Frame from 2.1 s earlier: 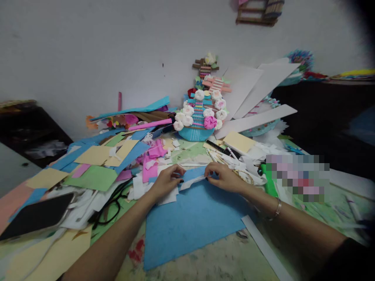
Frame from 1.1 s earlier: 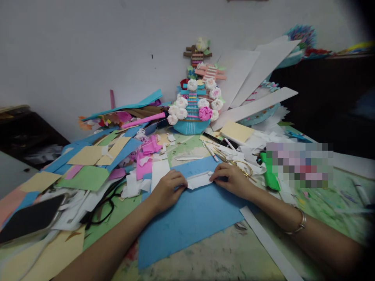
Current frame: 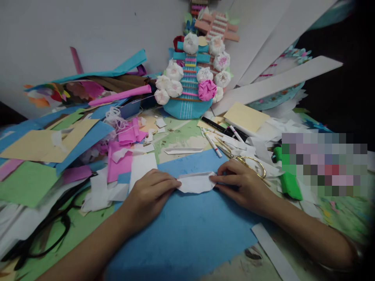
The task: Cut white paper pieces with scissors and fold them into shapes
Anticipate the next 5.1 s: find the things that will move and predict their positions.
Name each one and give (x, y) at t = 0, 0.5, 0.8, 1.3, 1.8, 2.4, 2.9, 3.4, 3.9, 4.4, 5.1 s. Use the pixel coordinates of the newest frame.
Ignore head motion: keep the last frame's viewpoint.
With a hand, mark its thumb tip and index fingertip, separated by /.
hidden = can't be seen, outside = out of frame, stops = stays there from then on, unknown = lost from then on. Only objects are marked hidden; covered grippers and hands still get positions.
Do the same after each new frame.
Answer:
left hand: (174, 187)/(184, 186) (179, 194)/(186, 190) (179, 194)/(185, 191) (177, 189)/(179, 193) (178, 187)/(178, 193) (178, 187)/(178, 190) (181, 190)/(188, 189) (183, 207)/(192, 192) (178, 205)/(194, 189) (173, 206)/(186, 191) (180, 187)/(178, 188)
right hand: (217, 183)/(209, 182) (218, 184)/(210, 186) (218, 184)/(210, 186) (218, 183)/(213, 186) (216, 182)/(214, 185) (218, 181)/(215, 182) (217, 182)/(206, 184) (213, 201)/(205, 191) (219, 197)/(210, 188) (223, 187)/(210, 189) (217, 177)/(221, 184)

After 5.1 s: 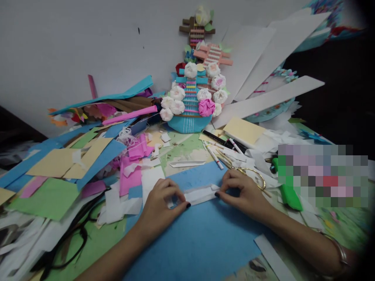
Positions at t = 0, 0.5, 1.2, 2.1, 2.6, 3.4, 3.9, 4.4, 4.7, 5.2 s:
folded white paper strip: (200, 195) (199, 199) (201, 200) (201, 204) (204, 205) (203, 203) (202, 206) (202, 204) (204, 202) (202, 197)
left hand: (185, 200)/(184, 201) (183, 193)/(183, 195) (187, 197)/(186, 191) (193, 210)/(195, 195) (193, 209)/(194, 196) (195, 205)/(192, 194) (195, 207)/(194, 200) (192, 203)/(191, 198) (188, 205)/(191, 197) (189, 200)/(189, 206)
right hand: (220, 189)/(223, 196) (220, 186)/(215, 188) (219, 194)/(214, 187) (215, 202)/(208, 196) (219, 202)/(208, 195) (213, 203)/(209, 189) (211, 202)/(209, 200) (216, 199)/(213, 198) (225, 199)/(218, 196) (220, 198)/(217, 197)

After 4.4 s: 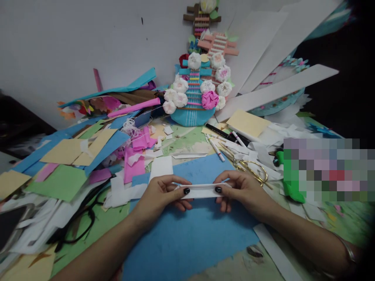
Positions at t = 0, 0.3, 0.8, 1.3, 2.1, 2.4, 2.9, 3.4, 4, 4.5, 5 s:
folded white paper strip: (202, 191) (204, 189) (202, 184) (202, 188) (207, 197) (206, 203) (210, 198) (209, 194) (204, 186) (200, 192) (202, 201)
left hand: (192, 190)/(192, 186) (188, 191)/(192, 184) (189, 187)/(189, 193) (195, 198)/(189, 187) (209, 207)/(208, 217) (211, 213)/(210, 219) (212, 207)/(212, 216) (207, 198)/(206, 206) (193, 188)/(190, 184) (189, 187)/(183, 179) (195, 198)/(189, 189)
right hand: (216, 187)/(213, 186) (225, 187)/(218, 184) (220, 185)/(216, 185) (218, 184)/(214, 178) (212, 200)/(206, 185) (213, 197)/(208, 192) (217, 188)/(214, 189) (216, 186)/(216, 186) (219, 182)/(215, 178) (214, 205)/(209, 196) (211, 210)/(203, 208)

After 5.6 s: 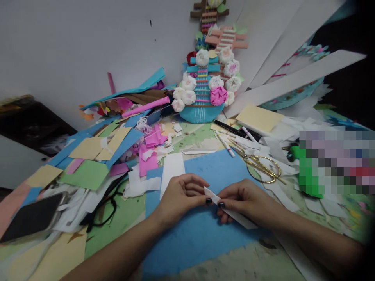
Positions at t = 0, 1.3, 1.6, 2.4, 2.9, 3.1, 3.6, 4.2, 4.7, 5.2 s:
folded white paper strip: (229, 209) (228, 210) (228, 210) (218, 199) (214, 183) (215, 181) (215, 184) stops
left hand: (212, 201)/(208, 188) (211, 186)/(210, 192) (211, 191)/(210, 191) (212, 194)/(206, 193) (204, 182)/(198, 177) (201, 181)/(198, 178) (196, 186)/(205, 184) (211, 190)/(217, 182) (194, 191)/(198, 182) (188, 190)/(192, 182)
right hand: (215, 204)/(210, 208) (219, 209)/(211, 208) (217, 208)/(210, 207) (218, 208)/(218, 210) (227, 185)/(226, 190) (228, 183)/(226, 186) (231, 182)/(224, 179) (221, 187)/(215, 180) (235, 188)/(227, 180) (238, 185)/(232, 180)

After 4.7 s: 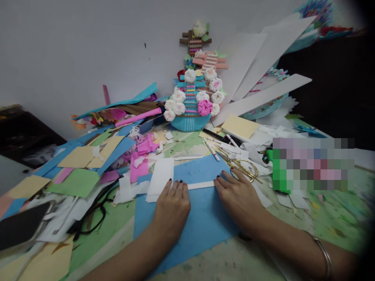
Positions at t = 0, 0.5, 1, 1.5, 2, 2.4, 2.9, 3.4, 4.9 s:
folded white paper strip: (200, 185) (199, 186) (198, 185) (185, 162) (189, 158) (197, 158) (201, 185) (199, 189) (197, 189)
folded white paper strip: (189, 158) (189, 158) (189, 158) (189, 158) (189, 154) (196, 153) (201, 180) (198, 183) (197, 183)
left hand: (181, 194)/(186, 185) (176, 193)/(181, 186) (178, 188)/(183, 187) (162, 165)/(167, 156) (179, 165)/(181, 158) (187, 160)/(189, 158) (191, 183)/(194, 180) (187, 187)/(192, 179) (183, 180)/(186, 183)
right hand: (220, 189)/(213, 182) (222, 186)/(217, 182) (216, 181)/(216, 187) (203, 158)/(202, 162) (201, 155)/(198, 159) (208, 156)/(202, 157) (213, 181)/(210, 180) (214, 185)/(210, 185) (214, 185)/(210, 186)

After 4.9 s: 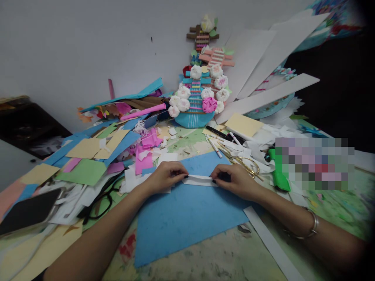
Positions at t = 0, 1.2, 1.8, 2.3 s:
folded white paper strip: (200, 183) (204, 182) (203, 170) (202, 171)
folded white paper strip: (200, 177) (205, 177) (203, 168) (202, 170)
left hand: (186, 174)/(189, 177) (190, 182)/(195, 178) (193, 178)/(194, 169) (188, 172)/(191, 169)
right hand: (216, 180)/(213, 181) (216, 177)/(214, 175) (217, 173)/(215, 165) (219, 170)/(212, 168)

